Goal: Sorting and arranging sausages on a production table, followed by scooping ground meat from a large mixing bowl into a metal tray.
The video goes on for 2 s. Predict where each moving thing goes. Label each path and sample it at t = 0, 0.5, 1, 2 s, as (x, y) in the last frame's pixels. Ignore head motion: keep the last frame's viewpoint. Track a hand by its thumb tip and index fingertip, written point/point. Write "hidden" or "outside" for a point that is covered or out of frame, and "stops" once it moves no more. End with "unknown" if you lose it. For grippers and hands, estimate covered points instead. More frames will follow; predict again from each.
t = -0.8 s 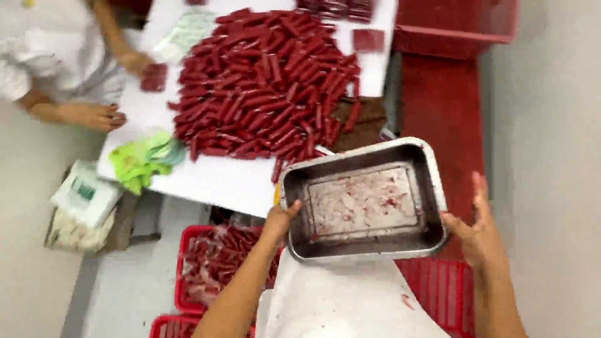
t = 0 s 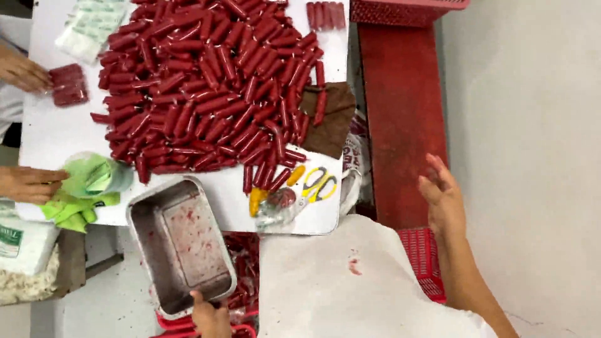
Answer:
rectangular metal tray: (181, 246) (197, 230) (189, 200) (177, 171)
left hand: (190, 292)/(206, 290) (224, 269)/(231, 266) (234, 235)/(242, 232) (332, 94)/(319, 84)
right hand: (421, 179)/(427, 158) (369, 126)/(369, 105) (358, 81)/(346, 65) (348, 97)/(347, 97)

